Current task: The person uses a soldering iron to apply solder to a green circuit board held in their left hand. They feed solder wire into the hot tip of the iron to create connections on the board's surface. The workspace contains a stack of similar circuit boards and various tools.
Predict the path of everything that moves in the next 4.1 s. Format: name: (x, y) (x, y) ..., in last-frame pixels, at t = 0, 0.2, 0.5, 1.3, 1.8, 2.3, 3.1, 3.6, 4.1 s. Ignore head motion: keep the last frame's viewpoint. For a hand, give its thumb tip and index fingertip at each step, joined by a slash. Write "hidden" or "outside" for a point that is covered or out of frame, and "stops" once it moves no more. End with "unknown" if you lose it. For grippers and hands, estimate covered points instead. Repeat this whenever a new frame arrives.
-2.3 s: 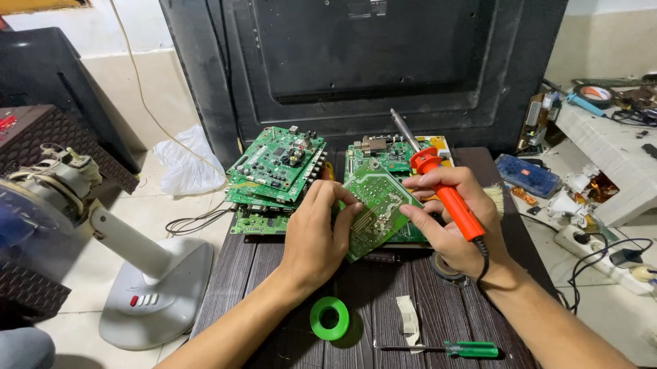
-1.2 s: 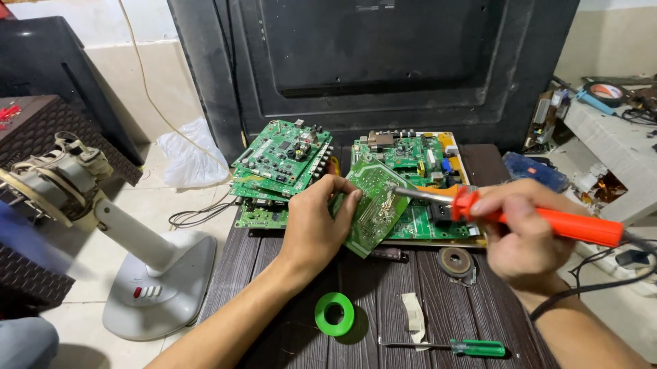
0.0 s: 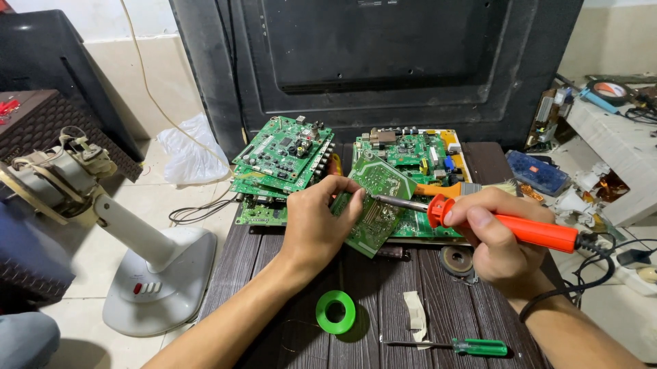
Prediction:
right hand: (479, 213)/(453, 223) (478, 211)/(452, 220) (475, 214)/(450, 225) (485, 217)/(459, 218) (484, 220)/(457, 220) (483, 218)/(456, 219) (473, 223)/(448, 228) (479, 217)/(454, 221) (490, 213)/(464, 215)

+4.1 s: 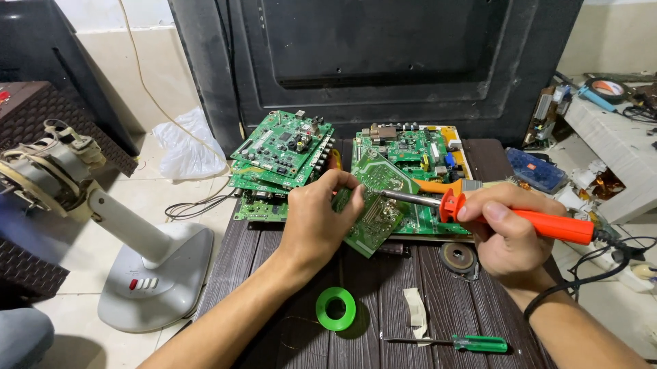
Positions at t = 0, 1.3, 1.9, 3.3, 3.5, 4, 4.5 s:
orange soldering iron: (485, 212) (504, 201) stops
small green circuit board: (378, 203) (390, 202) (392, 202) stops
left hand: (363, 191)/(357, 187) (360, 193)/(357, 196) (391, 228)/(364, 179) (390, 244)/(368, 179) stops
right hand: (492, 209)/(466, 211) (519, 196)/(489, 204) (517, 194)/(488, 203) stops

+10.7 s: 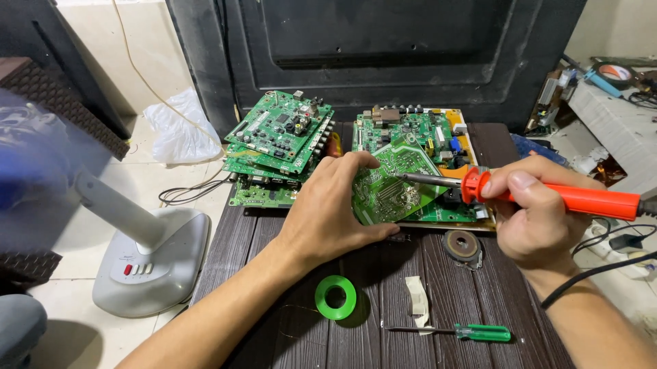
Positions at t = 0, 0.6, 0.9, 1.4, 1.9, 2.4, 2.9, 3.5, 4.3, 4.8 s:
orange soldering iron: (510, 191) (505, 188) (503, 192) (514, 190) (512, 191) (512, 192) (510, 195) (501, 200) (479, 227) (500, 207)
right hand: (520, 182)/(490, 191) (517, 175)/(483, 190) (512, 182)/(482, 193) (526, 181)/(497, 191) (524, 184)/(496, 191) (523, 186)/(495, 191) (521, 189)/(493, 193) (510, 191)/(480, 200) (469, 219)/(452, 234) (504, 203)/(479, 204)

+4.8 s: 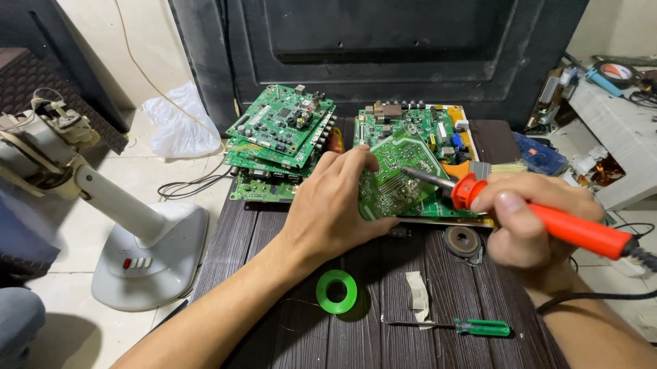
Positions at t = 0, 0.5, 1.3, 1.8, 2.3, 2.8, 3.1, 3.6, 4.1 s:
orange soldering iron: (502, 203) (512, 201) (503, 199) (504, 199) (502, 198) (509, 192) (517, 189) (510, 189) (540, 178)
right hand: (507, 199)/(481, 200) (520, 196)/(491, 198) (513, 194)/(485, 199) (512, 194)/(484, 200) (510, 193)/(482, 197) (517, 187)/(489, 191) (527, 181)/(499, 189) (521, 183)/(493, 190) (559, 172)/(527, 176)

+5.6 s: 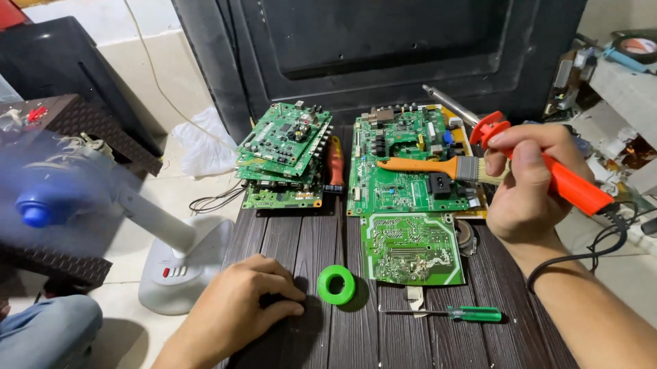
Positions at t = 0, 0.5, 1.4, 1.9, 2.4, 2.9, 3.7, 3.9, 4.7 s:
orange soldering iron: (515, 150) (516, 150) (465, 141) (435, 152) (432, 151) (434, 150) (589, 125) (574, 194) (544, 222)
green solder wire spool: (336, 284) (336, 283) (372, 177) (377, 189) (360, 172) (361, 188) (381, 203) (388, 207) (392, 215)
left hand: (303, 310)/(303, 302) (320, 303)/(338, 268) (397, 207)/(368, 169) (398, 217)/(376, 178) (367, 180)/(347, 150) (367, 194)/(360, 178) (379, 220)/(387, 188) (383, 230)/(393, 197) (385, 237)/(394, 209)
right hand: (525, 143)/(502, 143) (524, 144)/(499, 143) (430, 173)/(450, 144) (402, 197)/(422, 163) (400, 181)/(406, 152) (406, 177)/(408, 153) (639, 108)/(578, 118) (597, 178)/(578, 194) (562, 207)/(534, 225)

